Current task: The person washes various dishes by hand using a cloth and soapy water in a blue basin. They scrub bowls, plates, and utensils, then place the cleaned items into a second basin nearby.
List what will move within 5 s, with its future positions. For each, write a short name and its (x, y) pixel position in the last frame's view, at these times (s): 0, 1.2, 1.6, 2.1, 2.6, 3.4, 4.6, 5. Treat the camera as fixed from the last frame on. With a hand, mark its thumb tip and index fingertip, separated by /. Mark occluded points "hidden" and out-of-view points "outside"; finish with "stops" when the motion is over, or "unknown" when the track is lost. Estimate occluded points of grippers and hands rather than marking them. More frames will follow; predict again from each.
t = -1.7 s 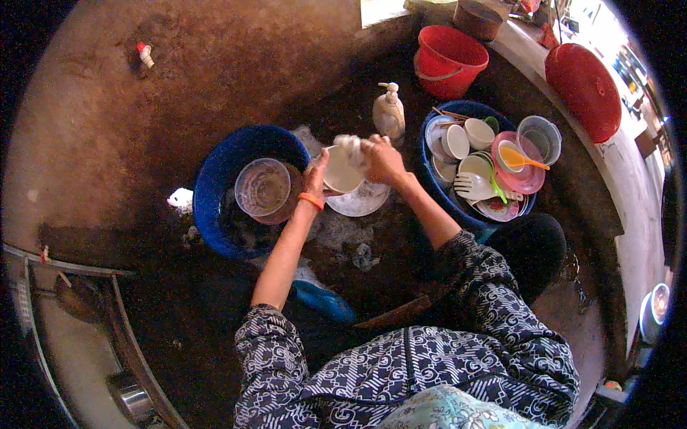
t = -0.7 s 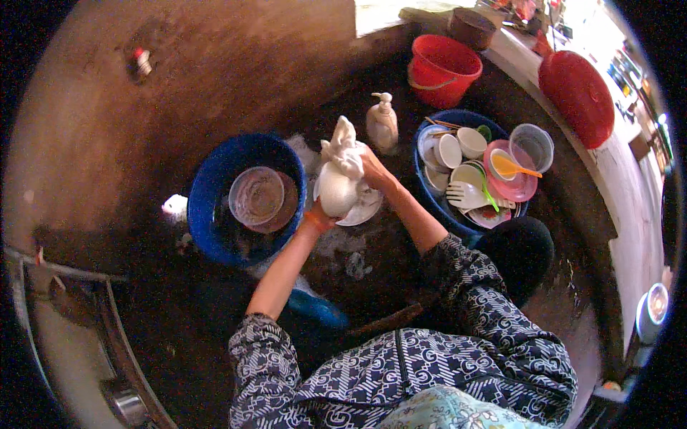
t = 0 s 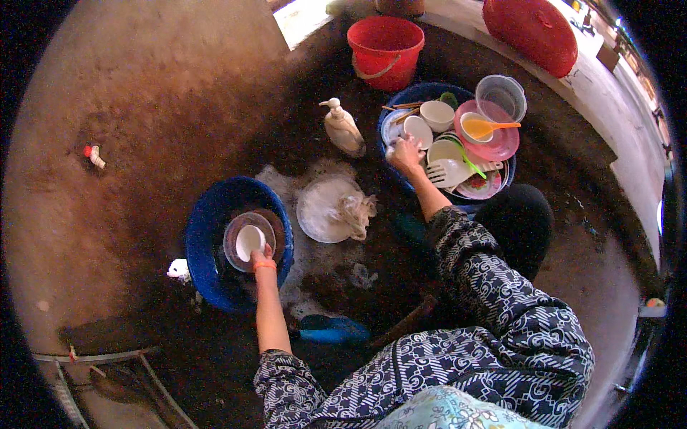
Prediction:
small white bowl: (250, 241) (265, 228) stops
small white bowl: (416, 132) (304, 213) (333, 206) (329, 204) (328, 205) (326, 202) (326, 203) (325, 185)
white soapy dishcloth: (356, 212) (357, 222) (293, 202) (301, 184) (317, 198) (321, 179) (301, 194) (336, 187)
left hand: (252, 245)/(252, 242) (296, 220)/(289, 209) (304, 202)/(301, 193) (307, 195)/(312, 190) (312, 193)/(314, 192) (322, 205)/(320, 191) (308, 193)/(308, 185) (317, 187)/(302, 174)
right hand: (389, 152)/(394, 145) (352, 214)/(347, 206) (306, 201)/(293, 184) (321, 183)/(304, 168) (314, 209)/(292, 192) (323, 203)/(312, 192) (314, 203)/(293, 176) (323, 183)/(322, 185)

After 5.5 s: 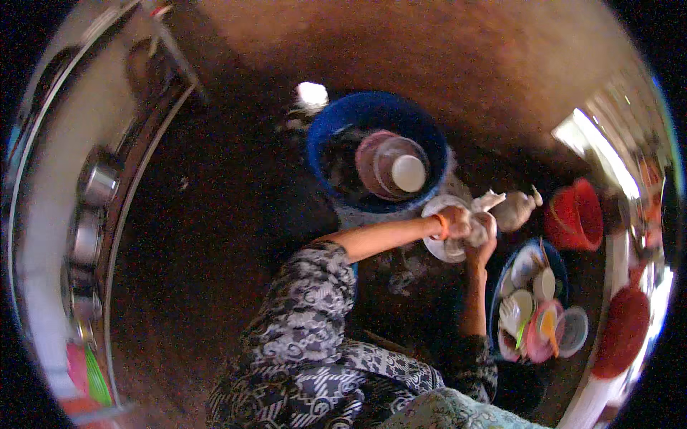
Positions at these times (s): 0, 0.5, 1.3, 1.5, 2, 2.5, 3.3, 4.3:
small white bowl: (477, 227) (481, 224) (458, 213) (455, 222) (449, 222) (454, 198) (431, 215) (408, 169)
white soapy dishcloth: (483, 211) (485, 218) (464, 216) (456, 227) (448, 213) (470, 211) (451, 188) (450, 224)
left hand: (469, 231)/(465, 228) (479, 224)/(476, 209) (466, 201)/(458, 197) (460, 199)/(450, 202) (447, 196)/(447, 201) (451, 208)/(454, 206) (419, 210)/(421, 211) (397, 169)/(399, 175)
right hand: (468, 226)/(477, 213) (476, 232)/(493, 221) (447, 224)/(452, 210) (443, 240)/(449, 223) (441, 231)/(447, 212) (465, 199)/(466, 193) (456, 202)/(465, 191) (493, 276)/(492, 279)

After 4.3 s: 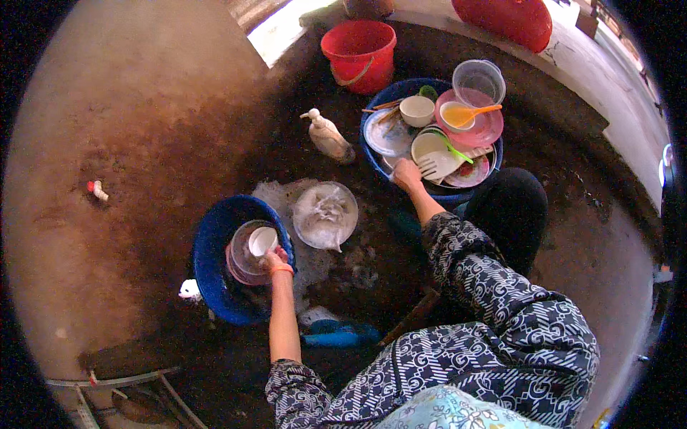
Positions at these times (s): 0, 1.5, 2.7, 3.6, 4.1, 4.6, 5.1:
small white bowl: (396, 164) (287, 232) (308, 218) (302, 221) (319, 218) (311, 214) (318, 213)
white soapy dishcloth: (325, 212) (325, 212) (336, 236) (316, 218) (304, 221) (329, 213) (322, 203)
left hand: (266, 246)/(272, 244) (286, 241)/(276, 234) (320, 221)/(324, 215) (289, 214)/(287, 205) (310, 213)/(312, 206) (317, 212)/(313, 200) (316, 212)/(309, 203)
right hand: (395, 171)/(399, 171) (338, 235)/(334, 225) (319, 228)/(299, 207) (289, 189)/(284, 184) (286, 211)/(269, 191) (325, 209)/(319, 180) (331, 206)/(325, 192)

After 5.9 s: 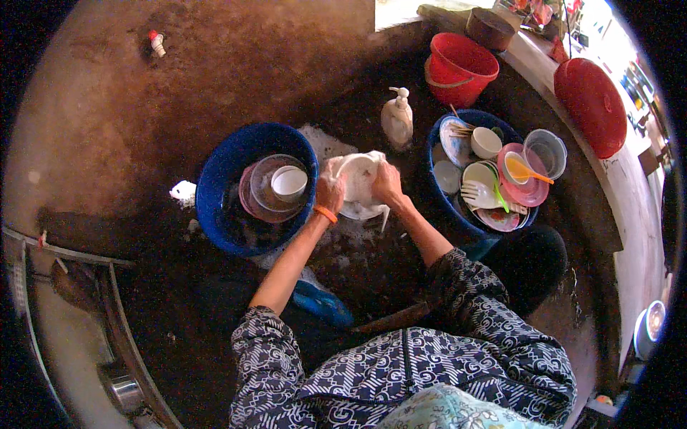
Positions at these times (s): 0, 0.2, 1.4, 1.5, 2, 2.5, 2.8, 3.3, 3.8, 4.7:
small white bowl: (357, 177) (356, 178) (342, 174) (345, 178) (346, 179) (351, 169) (312, 158) (336, 165) (323, 159) (348, 175)
white soapy dishcloth: (361, 188) (362, 164) (344, 169) (352, 178) (358, 184) (369, 187) (344, 164) (365, 196) (342, 145) (361, 156)
left hand: (347, 174)/(343, 158) (354, 182)/(353, 167) (335, 158)/(332, 160) (339, 160)/(334, 162) (335, 158)/(334, 163) (345, 170)/(353, 163) (342, 169)/(345, 159) (349, 183)/(346, 162) (318, 162)/(315, 156) (337, 163)/(337, 160)
right hand: (367, 174)/(369, 162) (363, 173)/(362, 153) (343, 198)/(344, 191) (353, 193)/(352, 184) (353, 187)/(359, 174) (357, 168)/(355, 156) (334, 181)/(340, 162) (349, 164)/(349, 146) (334, 157)/(336, 140) (347, 170)/(353, 153)

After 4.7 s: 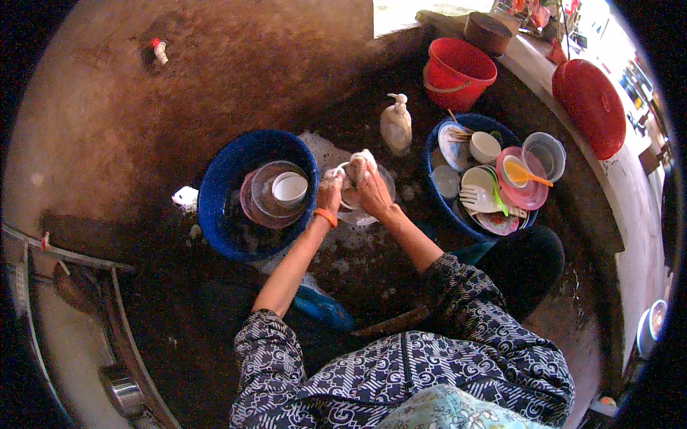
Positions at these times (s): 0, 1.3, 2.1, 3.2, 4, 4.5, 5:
small white bowl: (349, 184) (357, 183) (276, 174) (259, 187) stops
white soapy dishcloth: (361, 166) (358, 196) (365, 192) (365, 192) (365, 192) (365, 192) (350, 189)
white plate with blue floral pattern: (453, 145) (453, 145) (453, 145) (453, 145) (391, 104) (307, 178) (311, 177)
left hand: (338, 172)/(337, 169) (355, 182)/(346, 167) (271, 178)/(266, 178) (257, 188)/(230, 188) (303, 151)/(313, 150) (288, 179)/(291, 171) (298, 171)/(299, 168)
right hand: (348, 180)/(353, 163) (356, 188)/(361, 174) (373, 163)/(382, 151) (440, 177)/(450, 170) (391, 136)/(394, 131) (342, 203)/(341, 183) (353, 192)/(352, 182)

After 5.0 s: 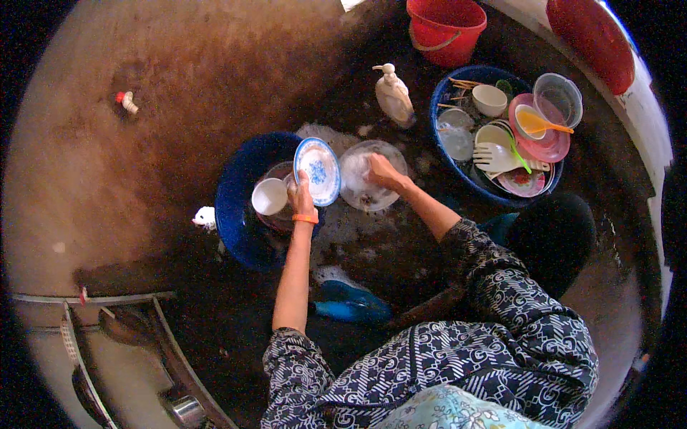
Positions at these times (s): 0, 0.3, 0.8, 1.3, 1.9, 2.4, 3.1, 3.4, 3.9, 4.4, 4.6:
white soapy dishcloth: (359, 174) (319, 150) (321, 182) (340, 176) (348, 189) (360, 171) (362, 156) (361, 136) (386, 166) (337, 159) (334, 151)
white plate with blue floral pattern: (317, 172) (339, 173) (336, 157) (350, 159) (345, 161) (338, 158) (330, 138) (314, 138) (312, 152) (332, 163) (352, 160)
left hand: (301, 168)/(304, 165) (312, 164)/(315, 155) (295, 159)/(318, 149) (306, 160)/(330, 150) (312, 161)/(328, 155) (301, 159)/(319, 149) (295, 149)/(306, 143) (283, 152)/(307, 150) (291, 158)/(294, 147) (313, 164)/(321, 155) (328, 165)/(337, 153)
right hand: (363, 175)/(360, 165) (326, 153)/(317, 135) (336, 198)/(329, 166) (347, 184)/(340, 158) (356, 187)/(349, 163) (357, 171)/(359, 154) (356, 151)/(357, 141) (347, 138)/(347, 130) (380, 179)/(379, 168) (336, 172)/(333, 148) (336, 156)/(331, 134)

